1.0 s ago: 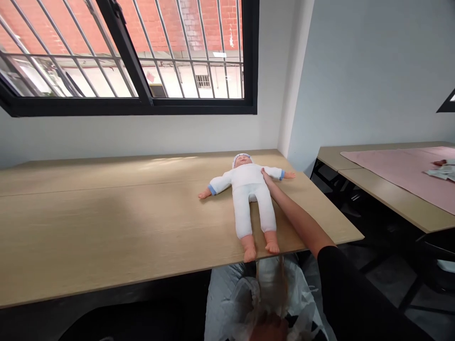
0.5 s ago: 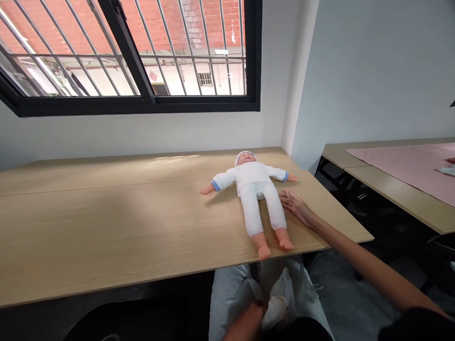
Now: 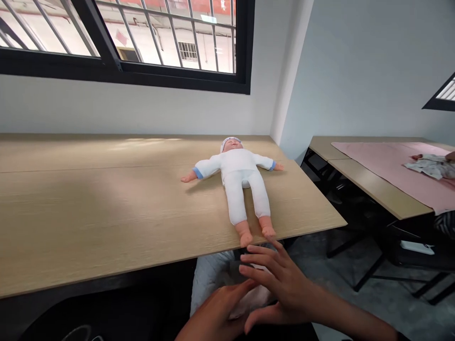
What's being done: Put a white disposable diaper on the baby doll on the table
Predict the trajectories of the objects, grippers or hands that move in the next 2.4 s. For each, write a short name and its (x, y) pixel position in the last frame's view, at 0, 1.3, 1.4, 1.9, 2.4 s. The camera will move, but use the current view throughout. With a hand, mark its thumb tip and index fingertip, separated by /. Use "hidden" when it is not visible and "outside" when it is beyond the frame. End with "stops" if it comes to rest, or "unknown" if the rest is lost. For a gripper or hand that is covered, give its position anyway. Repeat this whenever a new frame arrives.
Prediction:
baby doll in white outfit: (240, 172) (237, 174) (236, 174) (238, 171) (237, 158)
white disposable diaper: (252, 298) (269, 257) (301, 237) (318, 168) (290, 215)
left hand: (252, 312)/(262, 281) (222, 217)/(245, 217) (220, 216)/(246, 218) (227, 204)/(249, 207) (223, 147)/(262, 154)
right hand: (251, 327)/(238, 276) (300, 241)/(296, 242) (323, 216)/(320, 216) (338, 189)/(334, 179) (281, 200)/(282, 183)

